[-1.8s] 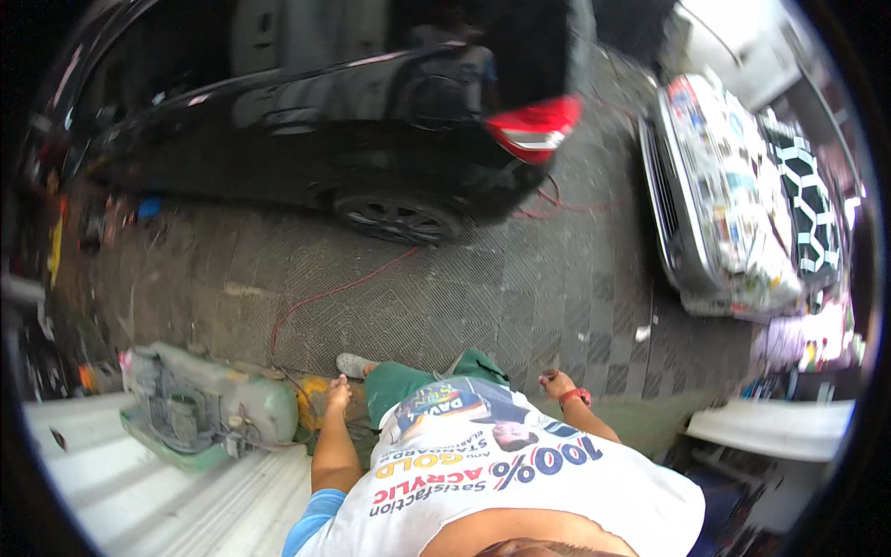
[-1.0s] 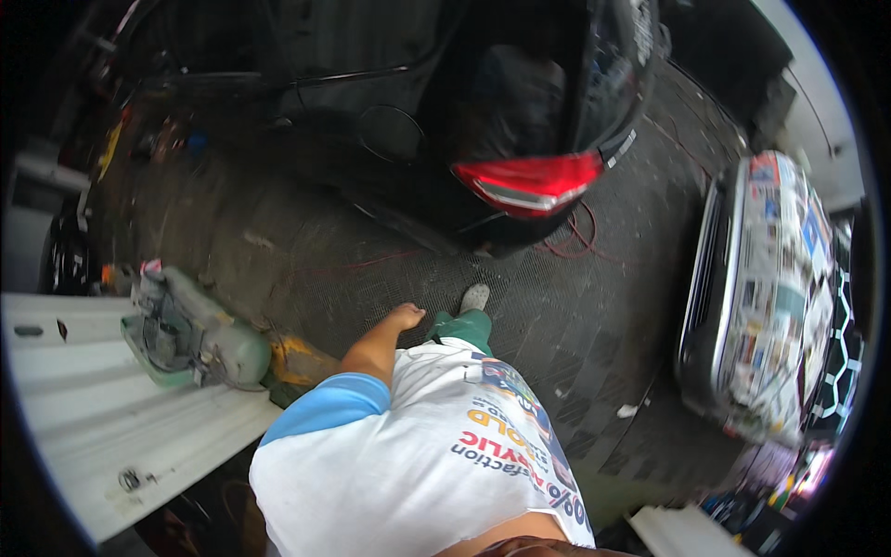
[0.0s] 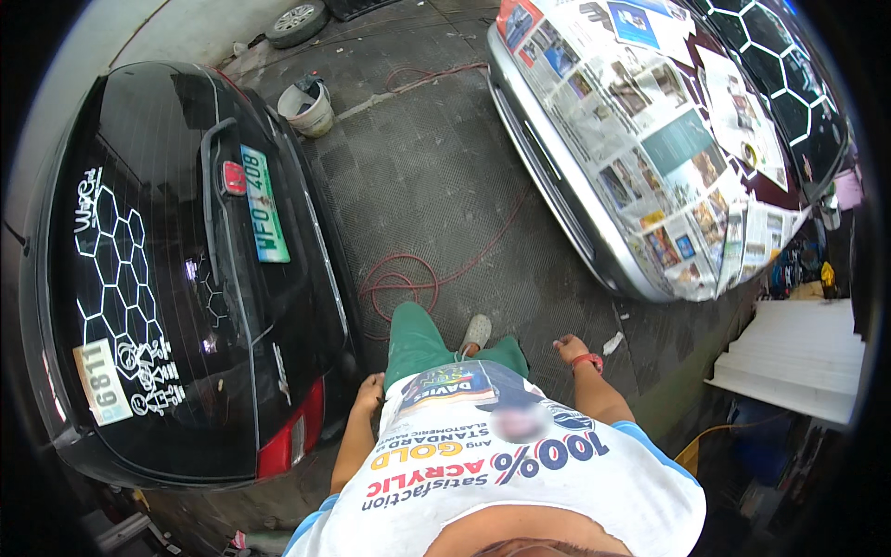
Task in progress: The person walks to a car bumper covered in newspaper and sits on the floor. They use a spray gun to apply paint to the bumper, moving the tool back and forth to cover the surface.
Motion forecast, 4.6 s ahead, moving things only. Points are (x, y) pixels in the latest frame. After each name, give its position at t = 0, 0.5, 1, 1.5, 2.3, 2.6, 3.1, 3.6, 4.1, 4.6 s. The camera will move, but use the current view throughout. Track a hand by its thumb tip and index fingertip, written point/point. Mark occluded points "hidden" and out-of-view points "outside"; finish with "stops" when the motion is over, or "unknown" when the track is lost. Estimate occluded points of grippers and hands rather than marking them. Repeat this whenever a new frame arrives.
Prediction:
left hand: (383, 374)/(386, 377) (378, 303)/(379, 308) (315, 148)/(318, 154) (338, 125)/(339, 130) (343, 10)/(344, 14) outside outside outside outside outside
right hand: (553, 341)/(561, 339) (533, 239)/(542, 240) (478, 160)/(489, 164) (456, 62)/(465, 68) (448, 52)/(454, 61) (457, 47)/(463, 58) outside (548, 15)/(551, 24) (558, 19)/(558, 26) (605, 12)/(607, 19)

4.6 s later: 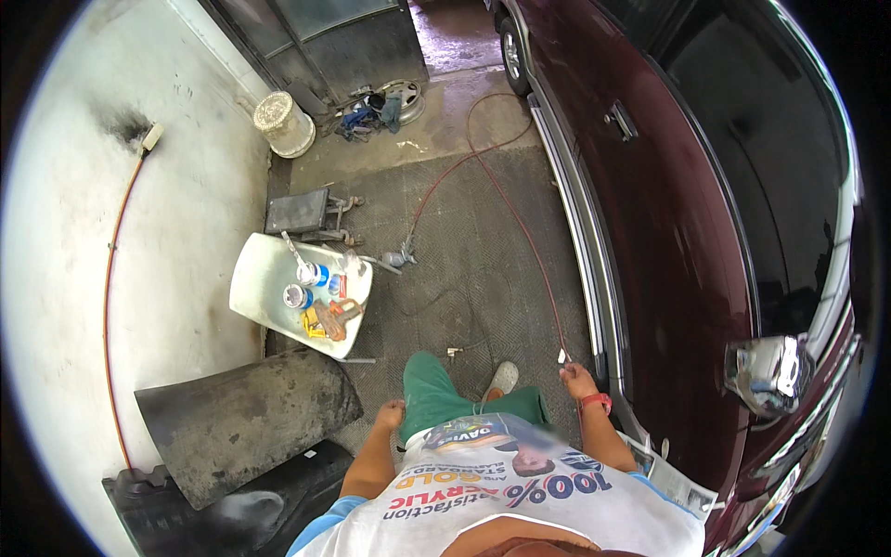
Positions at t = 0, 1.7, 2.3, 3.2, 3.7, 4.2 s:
silver spray gun with paint cup: (400, 256) (408, 266) (457, 378) outside outside outside
red air hose: (476, 156) (424, 172) (446, 234) (432, 448) (477, 530) outside
left hand: (403, 404)/(401, 407) (423, 264)/(421, 266) (471, 351)/(466, 357) (442, 551)/(455, 545) (493, 495)/(498, 485) outside
right hand: (558, 372)/(565, 368) (423, 435)/(430, 442) (411, 359)/(430, 362) outside outside outside

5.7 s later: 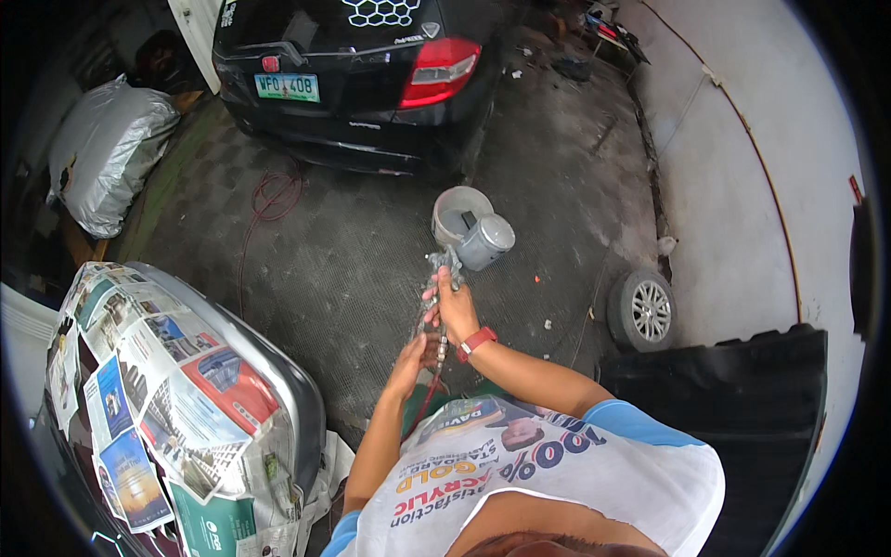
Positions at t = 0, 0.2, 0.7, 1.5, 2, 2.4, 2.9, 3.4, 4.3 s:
silver spray gun with paint cup: (466, 253) (420, 227) (356, 217) (319, 355) (308, 375) (315, 379) (339, 419) (339, 408) (344, 410)
red air hose: (432, 387) (426, 375) (427, 339) (409, 446) (362, 438) (361, 417) (381, 407) (394, 413) (401, 411)
left hand: (424, 337)/(440, 339) (386, 346)/(397, 344) (490, 401)/(491, 425) (556, 444)/(575, 428) (531, 441)/(555, 431) (430, 451)/(433, 461) (322, 461)/(311, 452) (311, 428)/(315, 440) (307, 446)/(311, 455)
right hand: (442, 270)/(433, 280) (408, 243)/(404, 258) (358, 221)/(356, 241) (328, 363)/(319, 356) (325, 386)/(313, 382) (331, 382)/(319, 385) (355, 417)/(344, 422) (353, 405)/(337, 408) (357, 411)/(341, 409)

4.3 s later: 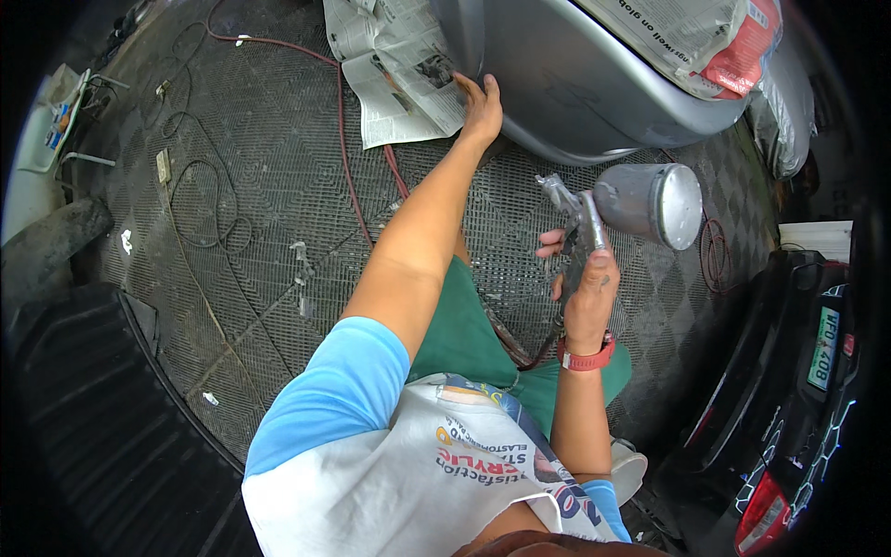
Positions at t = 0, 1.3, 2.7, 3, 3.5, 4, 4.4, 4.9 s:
silver spray gun with paint cup: (603, 209) (468, 90) (470, 181) (471, 184) (475, 187) (467, 177) (462, 106) (469, 89)
red air hose: (508, 341) (467, 305) (464, 290) (467, 283) (471, 280) (460, 260) (459, 282) (452, 286)
left hand: (489, 73)/(454, 73) (456, 188)/(473, 181) (443, 171)/(437, 190) (453, 177)/(447, 183) (458, 180)/(449, 185) (446, 173)/(440, 181) (433, 162)/(450, 163) (451, 184)/(460, 174)
right hand: (609, 249)/(584, 198) (441, 111)/(450, 99) (452, 216)/(461, 193) (461, 220)/(470, 196) (468, 223)/(474, 199) (462, 214)/(467, 191) (436, 131)/(451, 114) (437, 111)/(452, 98)

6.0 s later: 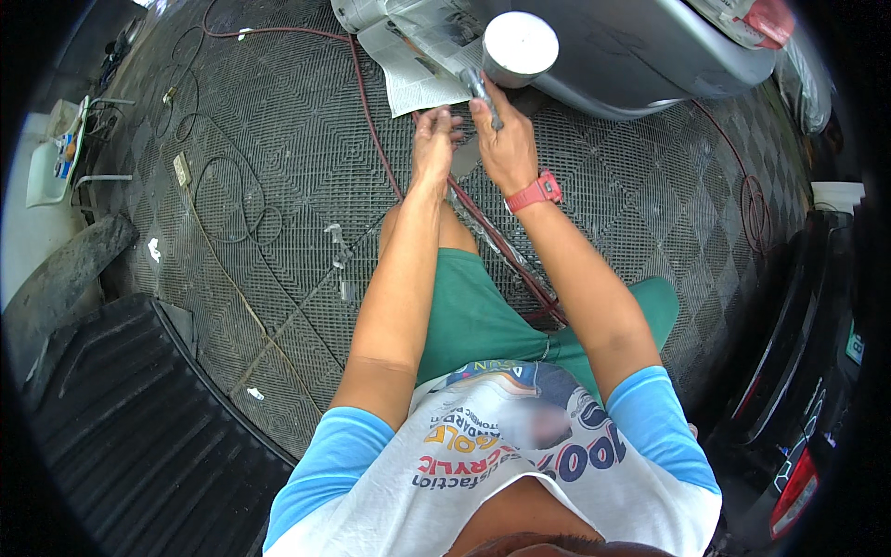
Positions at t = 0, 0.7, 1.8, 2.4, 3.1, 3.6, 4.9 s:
silver spray gun with paint cup: (498, 70) (490, 140) (502, 138) (497, 64) (501, 46) (499, 50) (559, 114)
red air hose: (501, 244) (408, 120) (428, 115) (489, 214) (497, 236) stops
left hand: (445, 111)/(450, 107) (472, 138)/(464, 141) (481, 133)/(470, 137) (442, 116)/(445, 116) (484, 151)/(488, 133) (483, 156)/(489, 140) (505, 204)/(514, 201)
right hand: (472, 102)/(482, 79) (488, 181)/(497, 156) (503, 175)/(506, 154) (471, 93)/(480, 73) (471, 67)/(483, 56) (471, 70)/(479, 59) (544, 129)/(535, 116)

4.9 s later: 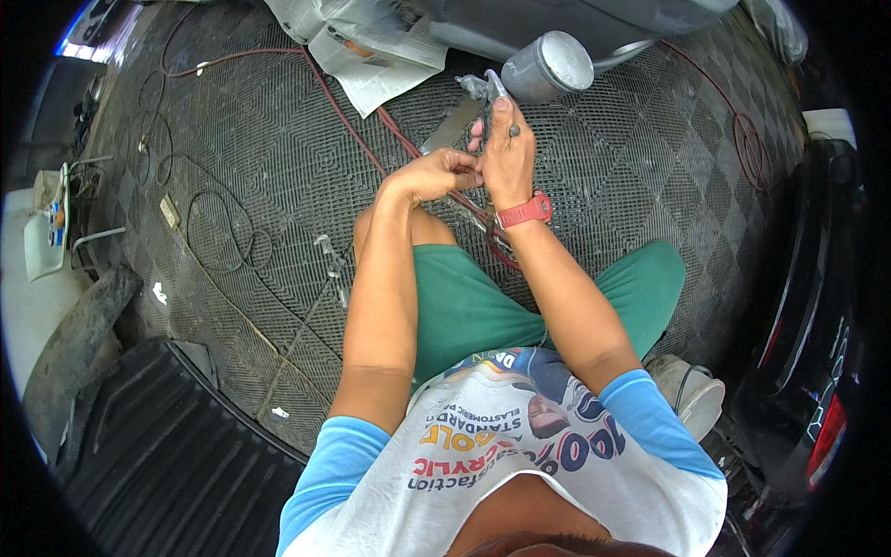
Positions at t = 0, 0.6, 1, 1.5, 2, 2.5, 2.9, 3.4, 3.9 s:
silver spray gun with paint cup: (515, 81) (601, 125) (614, 137) (521, 73) (539, 72) (623, 119) (502, 41) (514, 31) (502, 4)
red air hose: (480, 223) (508, 236) (513, 238) (477, 213) (484, 219) (510, 238) (483, 225) stops
left hand: (481, 185)/(490, 180) (536, 209)/(540, 203) (543, 212)/(551, 204) (475, 181)/(486, 170) (494, 178)/(504, 172) (502, 178)/(502, 163) (492, 170)/(489, 159) (487, 168)/(483, 157) (485, 178)/(486, 161)
right hand: (500, 100)/(491, 87) (589, 139)/(562, 142) (606, 147)/(579, 146) (494, 89)/(495, 80) (516, 91)/(514, 79) (614, 134)/(582, 134) (471, 67)/(479, 53) (486, 55)/(487, 34) (474, 19)/(473, 3)

